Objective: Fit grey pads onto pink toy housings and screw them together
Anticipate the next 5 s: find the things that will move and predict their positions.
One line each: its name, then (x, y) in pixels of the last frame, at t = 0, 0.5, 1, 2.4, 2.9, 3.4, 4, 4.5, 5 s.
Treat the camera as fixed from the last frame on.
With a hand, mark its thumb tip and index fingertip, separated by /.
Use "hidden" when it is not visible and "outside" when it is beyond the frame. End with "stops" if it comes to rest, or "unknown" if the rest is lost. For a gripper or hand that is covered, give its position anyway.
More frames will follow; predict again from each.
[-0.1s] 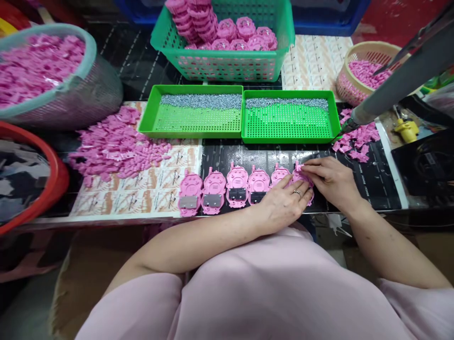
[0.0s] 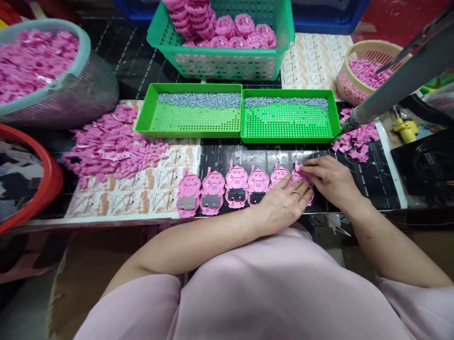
small pink plastic clip: hidden hidden (339, 158) (333, 178) (278, 171) hidden hidden hidden hidden
small pink plastic clip: hidden hidden hidden hidden hidden hidden (334, 162) (283, 175) (256, 175)
left hand: (304, 199)/(312, 189) (303, 199)/(310, 190) (306, 203)/(312, 190) (285, 206)/(291, 194) (281, 203)/(289, 193) (282, 202)/(289, 192) (274, 203)/(279, 192) (260, 208)/(265, 195) (261, 209)/(265, 196)
right hand: (305, 171)/(298, 170) (312, 171)/(306, 166) (345, 161)/(344, 155) (336, 182)/(333, 178) (283, 175)/(280, 174) (304, 168)/(299, 163) (341, 165)/(331, 162) (289, 178)/(289, 173) (262, 178)/(262, 179)

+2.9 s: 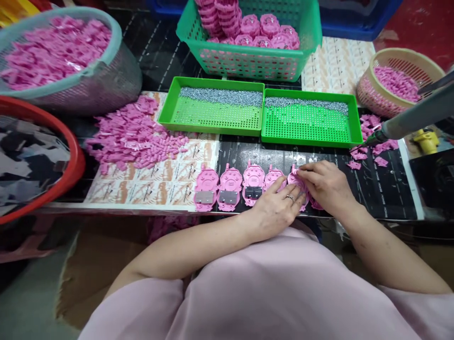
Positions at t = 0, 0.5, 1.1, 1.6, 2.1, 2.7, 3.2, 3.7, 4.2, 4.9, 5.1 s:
small pink plastic clip: hidden hidden (351, 167) (302, 176) (273, 174) hidden hidden hidden hidden hidden hidden
small pink plastic clip: hidden hidden hidden hidden hidden hidden (355, 162) (254, 170) hidden hidden hidden
left hand: (298, 204)/(306, 194) (299, 203)/(305, 193) (293, 203)/(298, 192) (276, 207)/(282, 195) (277, 207)/(281, 195) (278, 207)/(281, 194) (265, 209)/(268, 194) (253, 207)/(258, 195) (248, 204)/(257, 196) (252, 201)/(259, 195) (252, 201)/(258, 194)
right hand: (300, 176)/(297, 174) (324, 170)/(318, 165) (360, 170)/(348, 166) (309, 179)/(309, 174) (279, 177)/(278, 178) (361, 158)/(359, 154) (354, 165)/(354, 158) (259, 171)/(255, 169) (254, 175)/(258, 178) (381, 158)/(383, 159) (373, 162)/(375, 163)

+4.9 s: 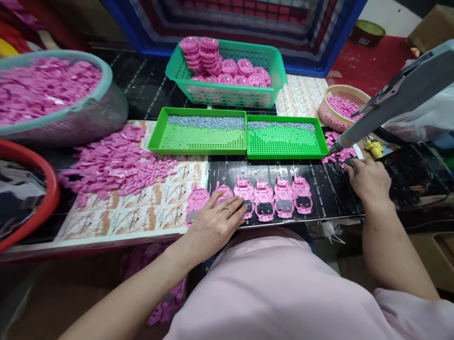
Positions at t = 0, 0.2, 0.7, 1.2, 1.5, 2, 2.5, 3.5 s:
small pink plastic clip: hidden (345, 169) (333, 181) (265, 179) (221, 191) (220, 194) hidden hidden
left hand: (242, 215)/(249, 208) (242, 214)/(248, 207) (224, 212)/(233, 203) (211, 224)/(214, 212) (223, 229)/(226, 213) (224, 227)/(226, 212) (226, 225)/(228, 211) (184, 229)/(188, 217)
right hand: (344, 165)/(347, 165) (340, 169)/(343, 169) (335, 183)/(336, 176) (265, 188)/(258, 183) (223, 194)/(223, 192) (223, 199)/(225, 194) (157, 176)/(162, 173) (159, 178)/(158, 173)

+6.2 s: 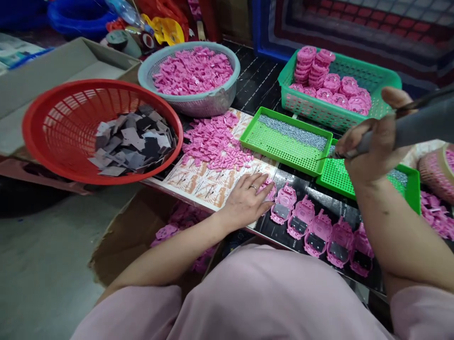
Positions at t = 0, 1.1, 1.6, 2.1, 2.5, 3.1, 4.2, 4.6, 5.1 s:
grey electric screwdriver: (411, 127) (334, 134) (287, 157) (312, 118) (313, 105) (295, 146) (326, 109) (323, 109) (333, 154)
left hand: (272, 202)/(273, 185) (275, 205)/(274, 186) (275, 204)/(274, 189) (275, 204)/(274, 186) (274, 204)/(274, 186) (275, 203)/(273, 187) (280, 211)/(277, 188) (292, 215)/(290, 192) (295, 216)/(295, 193)
right hand: (388, 114)/(387, 98) (338, 99)/(309, 121) (277, 157)/(269, 142) (306, 93)/(312, 83) (293, 98)/(300, 98) (298, 127)/(293, 111) (303, 102)/(305, 100) (298, 104)/(302, 106) (343, 140)/(331, 125)

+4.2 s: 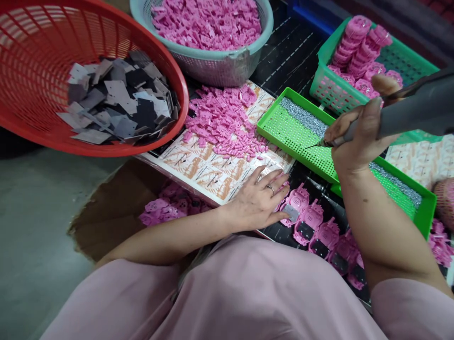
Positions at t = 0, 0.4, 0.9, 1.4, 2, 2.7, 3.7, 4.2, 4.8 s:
grey electric screwdriver: (404, 115) (395, 113) (413, 184) (410, 202) (403, 109) (416, 174) (441, 136) (413, 120) outside
left hand: (289, 214)/(288, 188) (301, 221)/(302, 195) (302, 221)/(305, 197) (302, 220)/(304, 196) (304, 222)/(305, 195) (302, 220)/(301, 195) (302, 220)/(302, 194) (308, 226)/(308, 201) (310, 236)/(317, 215)
right hand: (377, 99)/(369, 95) (367, 100)/(358, 102) (446, 173)/(425, 144) (364, 193)/(365, 179) (380, 88)/(375, 77) outside/(438, 108) (425, 116)/(416, 98) (379, 107)/(369, 108) outside

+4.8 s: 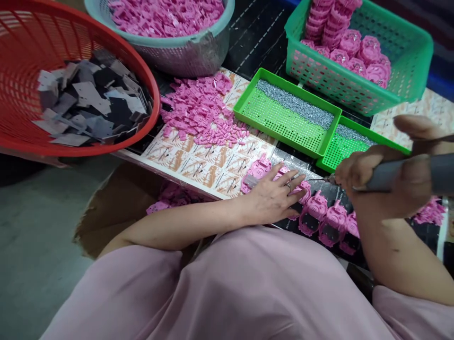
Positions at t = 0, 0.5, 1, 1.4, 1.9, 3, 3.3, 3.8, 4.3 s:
grey electric screwdriver: (411, 176) (406, 185) (412, 85) (381, 77) (401, 151) (445, 114) outside (405, 81) (423, 145)
left hand: (298, 212)/(304, 192) (300, 213)/(304, 193) (298, 208)/(302, 186) (297, 209)/(304, 183) (295, 207)/(301, 187) (309, 226)/(315, 198) (315, 227)/(320, 195) (308, 214)/(313, 182) (308, 214)/(312, 185)
right hand: (413, 162)/(405, 127) (355, 182)/(355, 165) (398, 61)/(391, 56) (350, 68)/(345, 73) (443, 111)/(411, 80) unknown

